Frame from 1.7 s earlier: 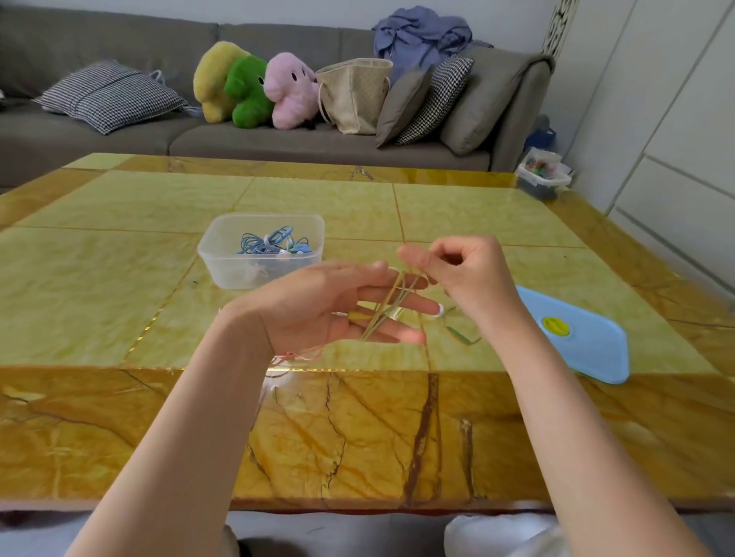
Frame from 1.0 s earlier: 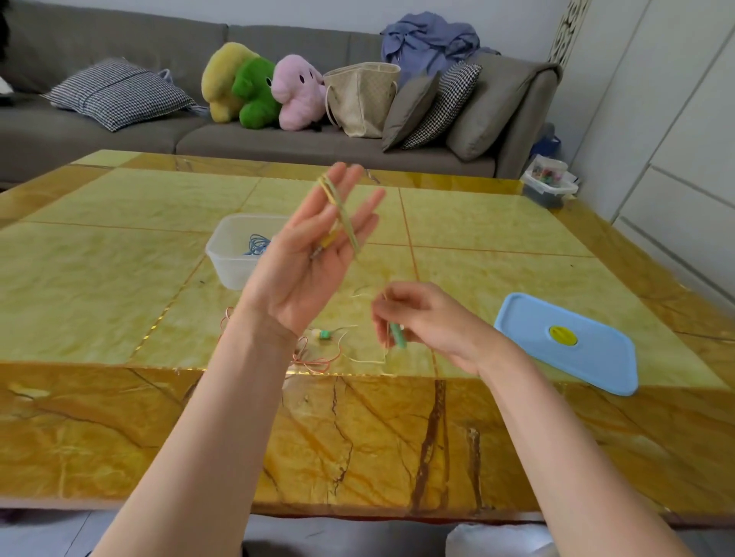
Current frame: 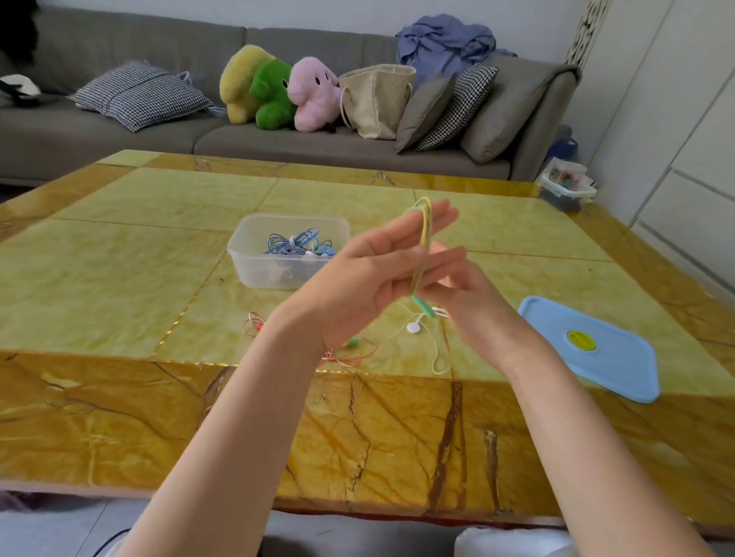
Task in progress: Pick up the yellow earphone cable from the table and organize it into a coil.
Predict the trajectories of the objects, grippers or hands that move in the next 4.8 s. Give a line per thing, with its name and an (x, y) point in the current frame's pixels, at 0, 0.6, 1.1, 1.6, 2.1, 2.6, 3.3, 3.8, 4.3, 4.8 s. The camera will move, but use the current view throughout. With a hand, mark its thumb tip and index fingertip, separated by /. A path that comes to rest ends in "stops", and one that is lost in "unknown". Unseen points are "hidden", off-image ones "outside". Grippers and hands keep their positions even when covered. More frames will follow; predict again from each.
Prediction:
yellow earphone cable: (421, 255) (389, 283) (401, 298) (393, 260) (334, 243) (415, 290) (386, 296) (416, 295) (410, 298) (418, 306)
left hand: (427, 256)/(450, 206) (384, 233)/(404, 259) (406, 300)/(432, 313) (393, 220)/(420, 213) (348, 192)/(347, 208) (396, 213)/(472, 290) (398, 239)/(402, 282) (403, 210)/(474, 292) (418, 243)/(448, 285) (436, 289)/(431, 302)
right hand: (401, 277)/(391, 243) (399, 292)/(396, 295) (437, 276)/(439, 268) (385, 289)/(390, 322) (403, 262)/(411, 296) (429, 248)/(431, 272) (390, 302)/(385, 303) (425, 269)/(411, 281) (425, 249)/(394, 285) (420, 281)/(420, 298)

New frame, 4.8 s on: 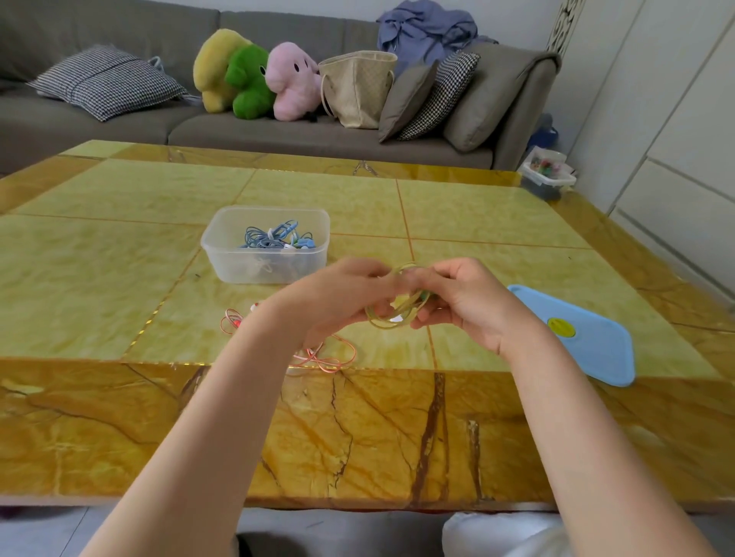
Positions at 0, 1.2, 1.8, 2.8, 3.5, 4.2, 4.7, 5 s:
left hand: (416, 280)/(412, 293) (405, 301)/(409, 328) (394, 275)/(408, 276) (389, 278)/(400, 289) (400, 280)/(408, 295) (394, 318)/(398, 344) (410, 313)/(413, 330) (374, 269)/(392, 281)
right hand: (400, 273)/(400, 290) (422, 253)/(397, 270) (423, 278)/(419, 262) (408, 291)/(408, 302) (400, 273)/(398, 288) (391, 267)/(377, 283) (396, 280)/(398, 278) (394, 282)/(397, 276)

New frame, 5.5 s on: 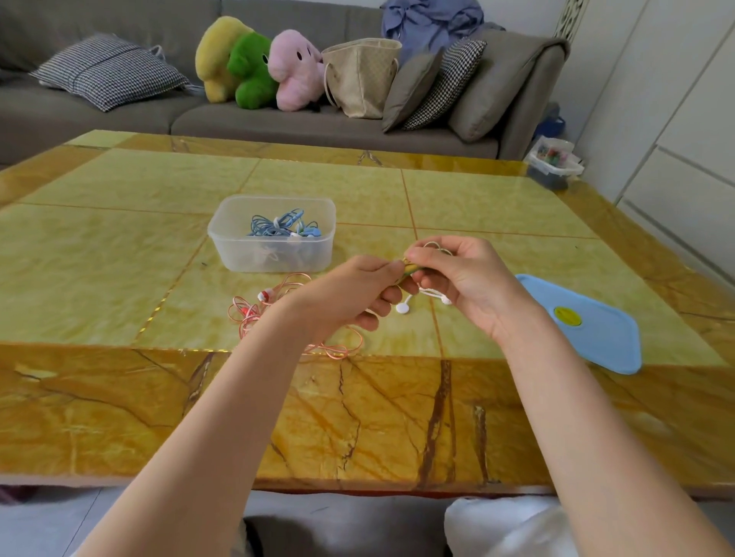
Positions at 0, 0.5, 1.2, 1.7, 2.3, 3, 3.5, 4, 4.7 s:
yellow earphone cable: (410, 269) (404, 258) (368, 267) (376, 248) (397, 275) (379, 252) (357, 239) (359, 241) (358, 245)
white magnetic cable tie: (420, 296) (420, 296) (404, 294) (384, 250) (410, 238) (409, 231) (429, 225) (419, 232) (445, 237)
white magnetic cable tie: hidden hidden hidden (382, 271) (398, 263) (386, 238) (405, 245) (400, 250) (401, 259)
left hand: (402, 262)/(414, 294) (407, 260)/(415, 279) (372, 267)/(376, 283) (383, 258)/(387, 265) (397, 282)/(408, 292) (372, 260)/(383, 266) (369, 247)/(384, 245) (371, 249)/(385, 248) (364, 252)/(379, 252)
right hand: (404, 256)/(406, 255) (388, 243)/(390, 247) (403, 300)/(403, 300) (380, 261)/(383, 257) (416, 231)/(413, 232) (412, 230)/(407, 233) (437, 223)/(430, 225) (424, 230)/(418, 230) (469, 219)/(466, 222)

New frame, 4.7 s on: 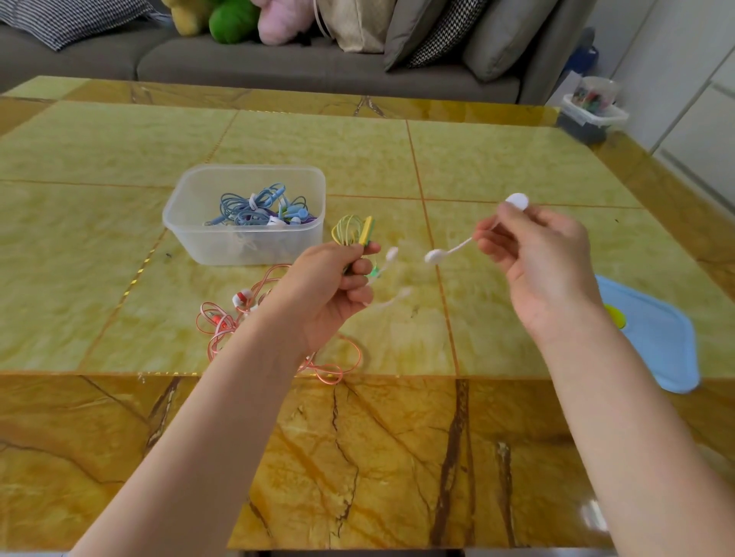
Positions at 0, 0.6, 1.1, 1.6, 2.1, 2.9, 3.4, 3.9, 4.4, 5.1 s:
yellow earphone cable: (354, 239) (397, 247) (416, 252) (423, 281) (440, 287) (442, 299) (447, 246) (419, 244) (405, 231) (376, 215)
white magnetic cable tie: (471, 239) (466, 236) (429, 242) (425, 269) (436, 284) (426, 287) (436, 246) (406, 252) (400, 250) (405, 240)
left hand: (362, 246)/(381, 249) (396, 256)/(417, 268) (423, 258)/(440, 283) (437, 287)/(447, 303) (442, 299)/(463, 316) (435, 300)/(431, 301) (441, 248)/(434, 250) (418, 256)/(416, 267) (413, 252)/(425, 266) (393, 230)/(410, 242)
right hand: (500, 203)/(496, 208) (454, 218)/(435, 225) (418, 229)/(415, 239) (416, 242)/(420, 257) (408, 246)/(404, 250) (416, 259)/(420, 276) (446, 215)/(422, 238) (424, 234)/(421, 221) (425, 196)/(429, 187) (399, 256)/(403, 242)

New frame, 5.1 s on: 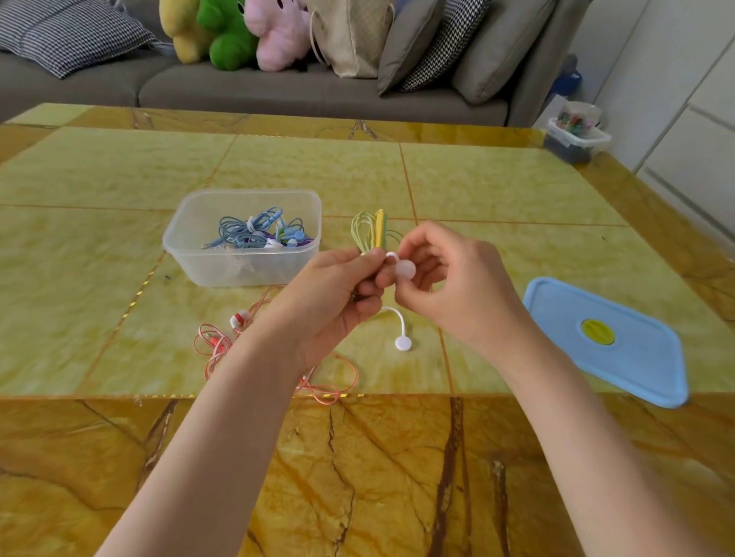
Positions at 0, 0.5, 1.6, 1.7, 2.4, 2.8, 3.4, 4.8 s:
yellow earphone cable: (370, 239) (370, 231) (381, 222) (382, 227) (396, 248) (389, 249) (374, 249) (257, 226)
white magnetic cable tie: (397, 262) (401, 244) (391, 238) (389, 237) (398, 245) (393, 250) (392, 253) (262, 233)
left hand: (386, 253)/(402, 264) (383, 245)/(398, 252) (372, 211)/(389, 253) (370, 214)/(391, 244) (389, 230)/(409, 235) (385, 248)/(395, 250) (381, 248)/(390, 257) (244, 252)/(254, 238)
right hand: (392, 277)/(396, 264) (414, 244)/(410, 240) (401, 246)/(398, 245) (402, 249)/(396, 247) (396, 258)/(388, 245) (400, 255)/(393, 243) (392, 258)/(392, 255) (272, 210)/(270, 202)

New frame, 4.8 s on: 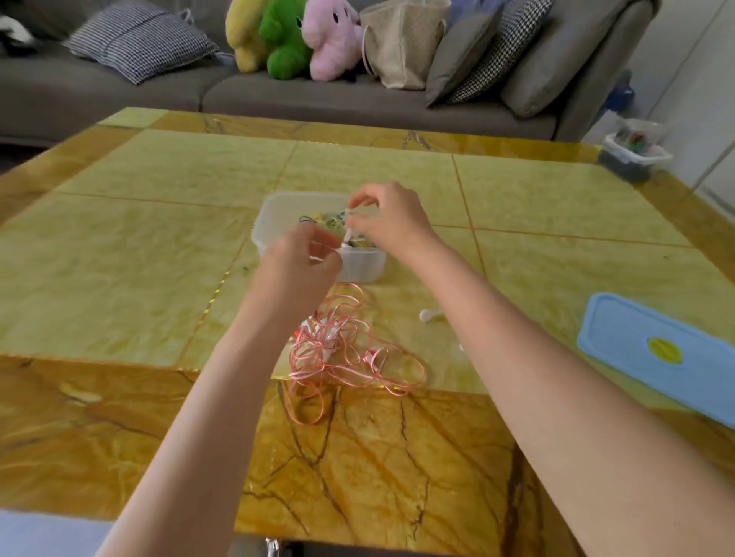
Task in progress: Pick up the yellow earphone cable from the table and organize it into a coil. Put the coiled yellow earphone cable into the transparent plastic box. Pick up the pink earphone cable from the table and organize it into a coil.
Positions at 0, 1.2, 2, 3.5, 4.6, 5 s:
pink earphone cable: (335, 350) (409, 308) (505, 335) (429, 301) (496, 295) (474, 286)
left hand: (332, 250)/(340, 238) (418, 263)/(430, 273) (420, 249)/(409, 269) (416, 231)/(403, 266) (398, 252)/(402, 231) (458, 267)/(456, 266)
right hand: (351, 213)/(348, 206) (477, 314)/(484, 331) (491, 246)/(487, 253) (442, 312)/(434, 290) (537, 208)/(533, 209) (560, 200)/(572, 188)

